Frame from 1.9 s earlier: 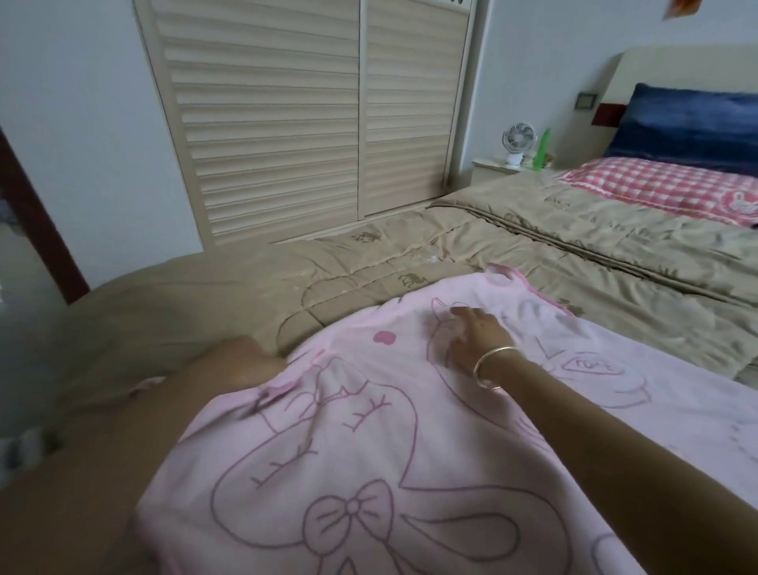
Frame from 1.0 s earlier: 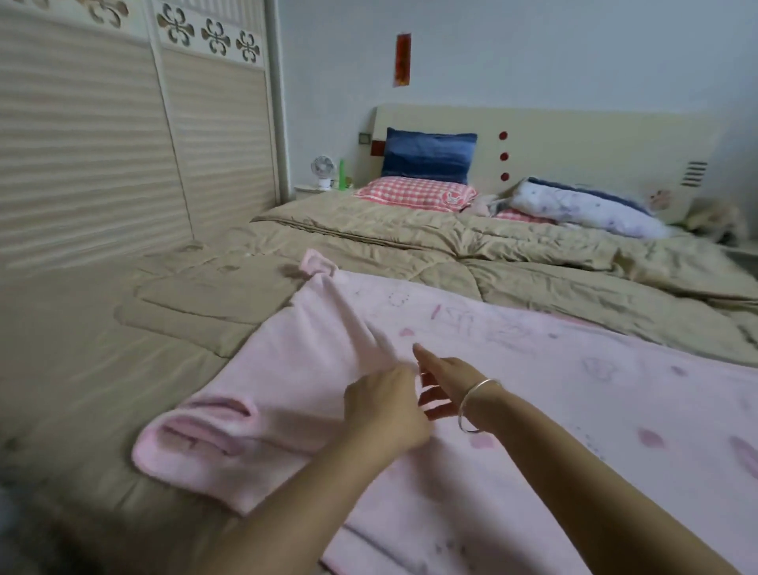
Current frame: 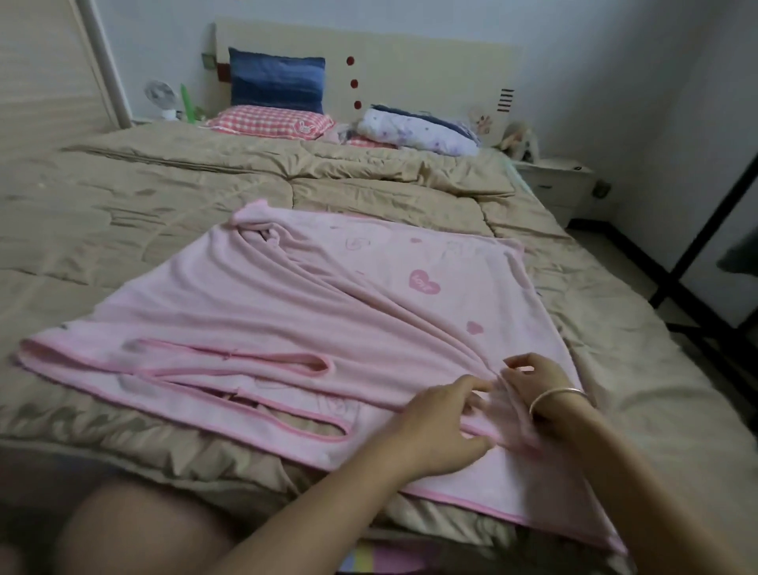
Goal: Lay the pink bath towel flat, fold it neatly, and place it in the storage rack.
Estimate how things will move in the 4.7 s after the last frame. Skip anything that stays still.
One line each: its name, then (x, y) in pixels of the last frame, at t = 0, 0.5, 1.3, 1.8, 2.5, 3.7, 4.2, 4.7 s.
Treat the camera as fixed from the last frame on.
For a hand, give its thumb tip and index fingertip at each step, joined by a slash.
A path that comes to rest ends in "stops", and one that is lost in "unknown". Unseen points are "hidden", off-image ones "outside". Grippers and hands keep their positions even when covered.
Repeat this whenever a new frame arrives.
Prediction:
pink bath towel: (338, 320) (333, 322) (351, 332) (368, 346) (351, 358) (299, 335) (303, 336) (323, 341)
left hand: (492, 437)/(491, 385) (424, 430)/(436, 418) (463, 432)/(467, 427) (477, 511)/(489, 502) (368, 475)/(364, 410) outside outside (354, 429)/(381, 409)
right hand: (503, 368)/(500, 366) (529, 395)/(535, 375) (542, 377)/(545, 390) (577, 446)/(589, 461) (449, 484)/(424, 450) (232, 440)/(227, 415) (231, 426)/(238, 413) (512, 415)/(513, 390)

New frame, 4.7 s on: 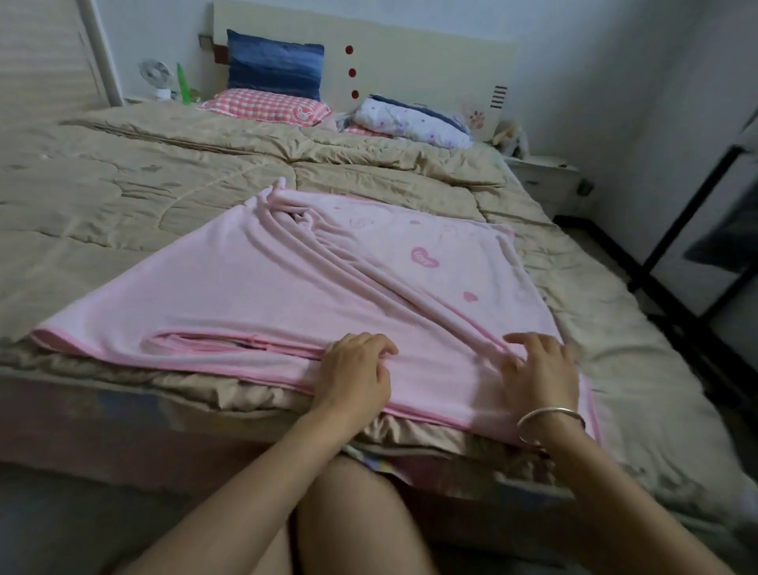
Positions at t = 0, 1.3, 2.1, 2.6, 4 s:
pink bath towel: (343, 296) (382, 299) (372, 283) (364, 290) (390, 267)
left hand: (375, 366)/(396, 353) (490, 422)/(498, 415) (380, 294)/(392, 292) (339, 271)/(340, 262) (413, 256)/(402, 234)
right hand: (506, 364)/(507, 344) (563, 394)/(569, 385) (430, 281)/(424, 280) (447, 242)/(453, 255) (483, 225)/(480, 232)

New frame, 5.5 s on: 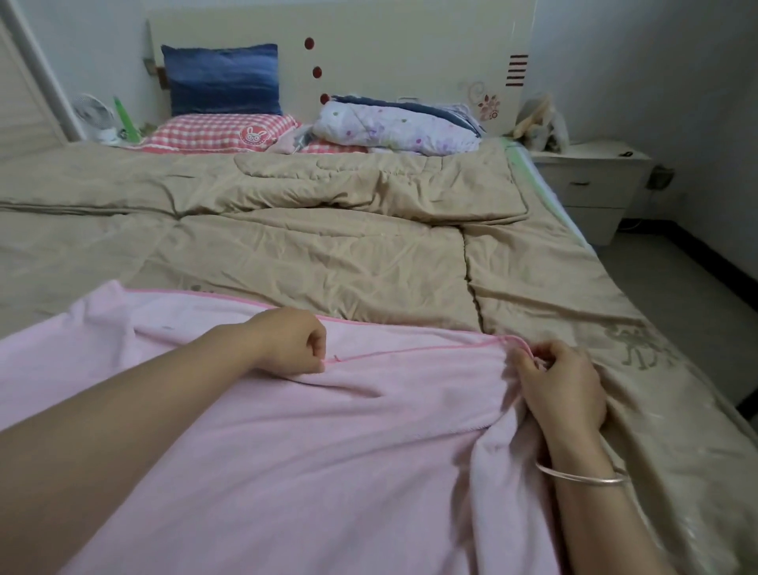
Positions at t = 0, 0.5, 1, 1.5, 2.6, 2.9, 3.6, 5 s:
pink bath towel: (284, 456) (303, 449) (209, 522) outside hidden hidden outside (110, 457)
left hand: (321, 361)/(316, 359) (327, 311)/(329, 314) outside unknown
right hand: (517, 340)/(527, 350) (516, 336)/(519, 341) (506, 343)/(511, 353) (545, 501)/(559, 535) outside outside outside (110, 293)/(149, 299)

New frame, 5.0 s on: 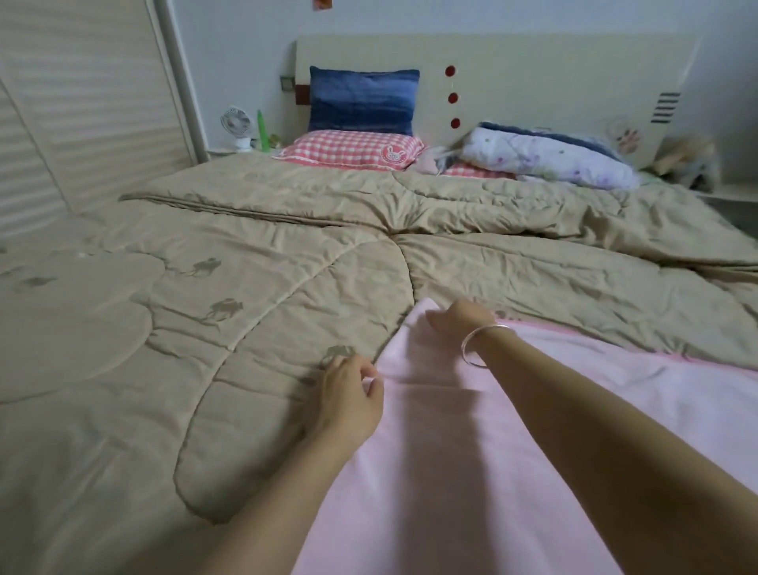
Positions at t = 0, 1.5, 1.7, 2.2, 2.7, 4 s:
pink bath towel: (509, 474) (511, 441) (513, 442) (508, 421) (500, 433) outside
left hand: (379, 376)/(377, 378) (375, 385)/(370, 394) (375, 364)/(360, 388) (430, 309)/(433, 304) (420, 310)/(412, 301) outside
right hand: (434, 311)/(451, 318) (462, 308)/(463, 314) (524, 332)/(521, 328) (525, 325)/(525, 322) (547, 320)/(541, 318) outside

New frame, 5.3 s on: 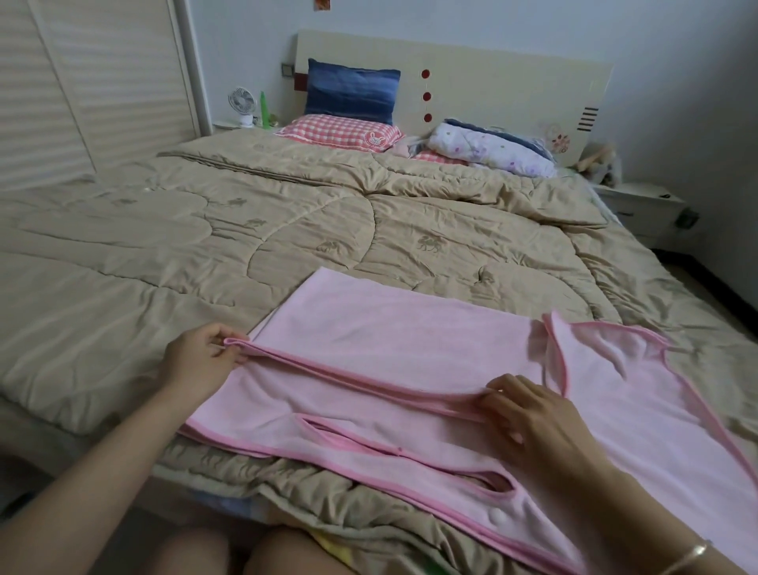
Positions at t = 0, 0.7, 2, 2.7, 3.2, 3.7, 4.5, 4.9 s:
pink bath towel: (468, 379) (454, 399) (452, 415) (489, 433) (492, 437) (483, 437) (509, 434) (490, 429)
left hand: (229, 350)/(242, 345) (203, 367)/(224, 359) (444, 406)/(458, 410) outside outside outside outside outside
right hand: (491, 417)/(486, 412) (537, 465)/(532, 454) (596, 429)/(581, 420) outside outside/(747, 482) outside (707, 359)/(697, 353) (708, 402)/(696, 404)

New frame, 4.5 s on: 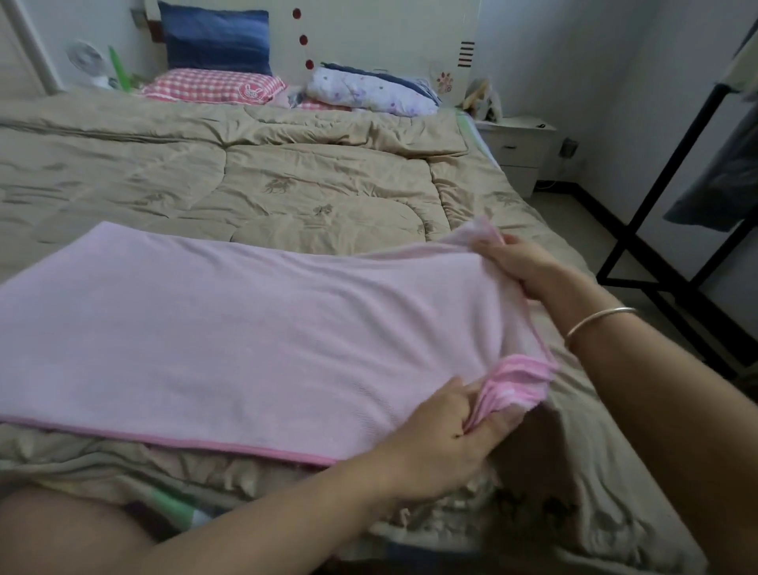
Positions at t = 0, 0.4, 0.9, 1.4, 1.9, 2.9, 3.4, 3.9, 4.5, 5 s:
pink bath towel: (261, 338) (262, 341) (206, 320) (198, 335) (196, 332) (179, 339) (164, 332) (156, 314) (259, 349) (256, 359)
left hand: (526, 399)/(542, 413) (506, 384)/(499, 390) (250, 357)/(258, 328) (178, 340)/(161, 369) (216, 338)/(212, 332) (206, 311)/(200, 308) (27, 316)/(21, 303) outside/(39, 271) (309, 329)/(327, 307) (195, 341)/(214, 309)
right hand: (472, 242)/(475, 241) (489, 284)/(489, 291) (337, 200)/(344, 204) (265, 253)/(263, 253) (302, 287)/(322, 265) (280, 312)/(304, 277) (119, 363)/(176, 309) (100, 382)/(165, 326) (284, 264)/(312, 277) (262, 279)/(253, 278)

